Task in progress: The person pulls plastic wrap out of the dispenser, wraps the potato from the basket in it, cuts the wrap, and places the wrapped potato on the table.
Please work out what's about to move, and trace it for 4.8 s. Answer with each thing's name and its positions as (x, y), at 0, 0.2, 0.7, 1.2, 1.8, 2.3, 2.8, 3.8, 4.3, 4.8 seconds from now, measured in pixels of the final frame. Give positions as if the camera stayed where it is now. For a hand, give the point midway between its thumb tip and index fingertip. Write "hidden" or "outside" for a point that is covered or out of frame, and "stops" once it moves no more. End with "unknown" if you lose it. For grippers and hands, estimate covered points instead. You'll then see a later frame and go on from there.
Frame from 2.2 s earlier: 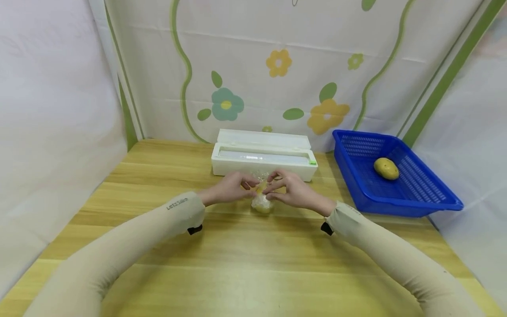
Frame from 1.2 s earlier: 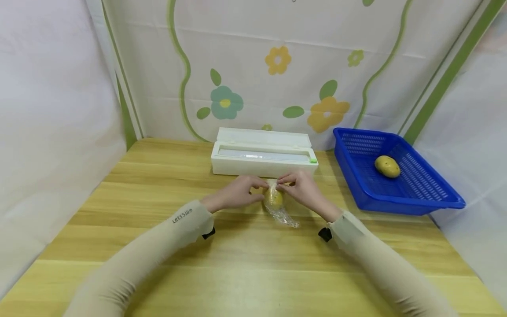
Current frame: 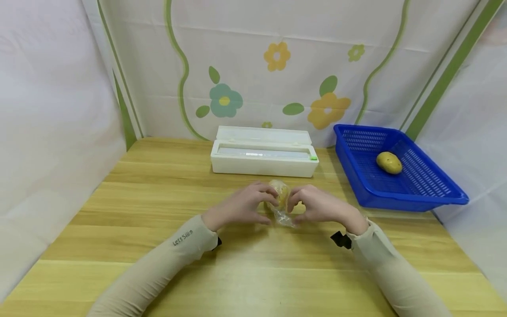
plastic-wrapped yellow potato: (278, 195) (279, 195) (278, 196) (277, 196) (276, 198) (275, 202) (274, 207) (273, 207) stops
left hand: (273, 217) (273, 218) (275, 218) (275, 213) (273, 205) (270, 208) (271, 204) (271, 211) (268, 207) (269, 206)
right hand: (290, 220) (290, 221) (289, 223) (281, 204) (279, 205) (282, 201) (280, 201) (277, 212) (274, 206) (273, 207)

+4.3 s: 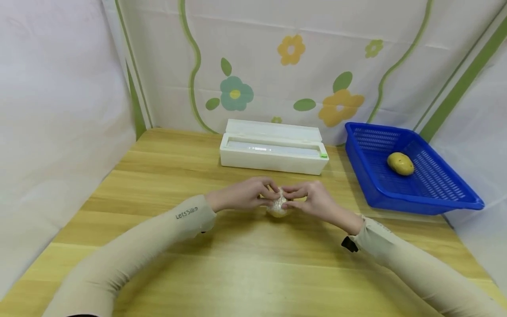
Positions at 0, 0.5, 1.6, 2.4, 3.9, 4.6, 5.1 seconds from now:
plastic-wrapped yellow potato: (278, 204) (278, 205) (282, 206) (282, 205) (287, 205) (288, 201) (285, 211)
right hand: (283, 203) (282, 203) (282, 200) (283, 195) (296, 206) stops

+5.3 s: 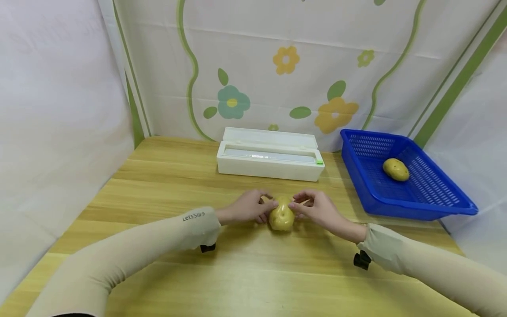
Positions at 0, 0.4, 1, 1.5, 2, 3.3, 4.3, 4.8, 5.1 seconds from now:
plastic-wrapped yellow potato: (281, 217) (282, 211) (282, 210) (281, 210) (281, 208) (280, 209) (192, 181) (164, 176) (165, 176)
left hand: (277, 206) (281, 206) (282, 212) (281, 210) (282, 210) (282, 214) (191, 180) (163, 174) (163, 174)
right hand: (291, 206) (290, 212) (289, 212) (289, 211) (289, 211) (304, 207) (318, 200) stops

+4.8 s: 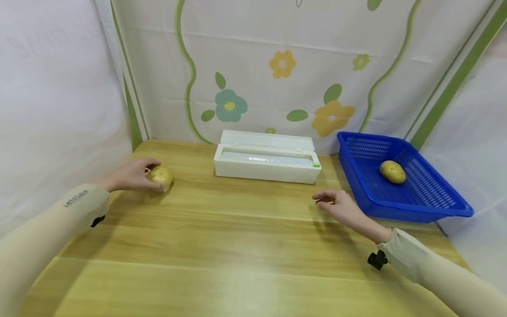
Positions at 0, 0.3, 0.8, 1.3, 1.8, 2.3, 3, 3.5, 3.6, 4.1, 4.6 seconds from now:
left hand: (160, 176) (160, 176) (154, 176) (189, 161) (222, 154) (225, 155) stops
right hand: (317, 202) (314, 201) (308, 194) (309, 167) (311, 164) (311, 164) (310, 164) (311, 161) (312, 160) (312, 158) (308, 160)

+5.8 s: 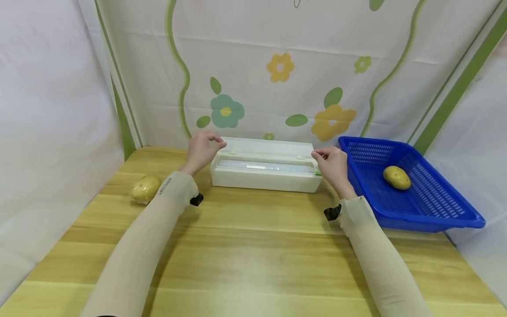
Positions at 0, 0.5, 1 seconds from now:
clear plastic wrap sheet: (267, 158) (268, 150) (270, 142)
left hand: (223, 144) (220, 133) (218, 118)
right hand: (314, 152) (320, 139) (325, 122)

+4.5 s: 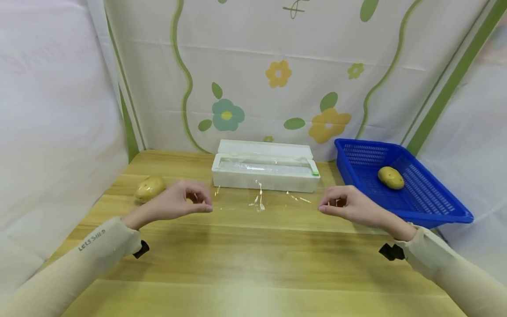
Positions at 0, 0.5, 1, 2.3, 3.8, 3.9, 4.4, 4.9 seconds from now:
clear plastic wrap sheet: (265, 186) (261, 206) (261, 211) (260, 213) stops
left hand: (208, 210) (200, 236) (200, 247) (205, 248) (210, 170) (210, 167) (216, 169) (216, 169)
right hand: (323, 212) (316, 238) (319, 257) (313, 254) (363, 185) (377, 171) (405, 142) (399, 156)

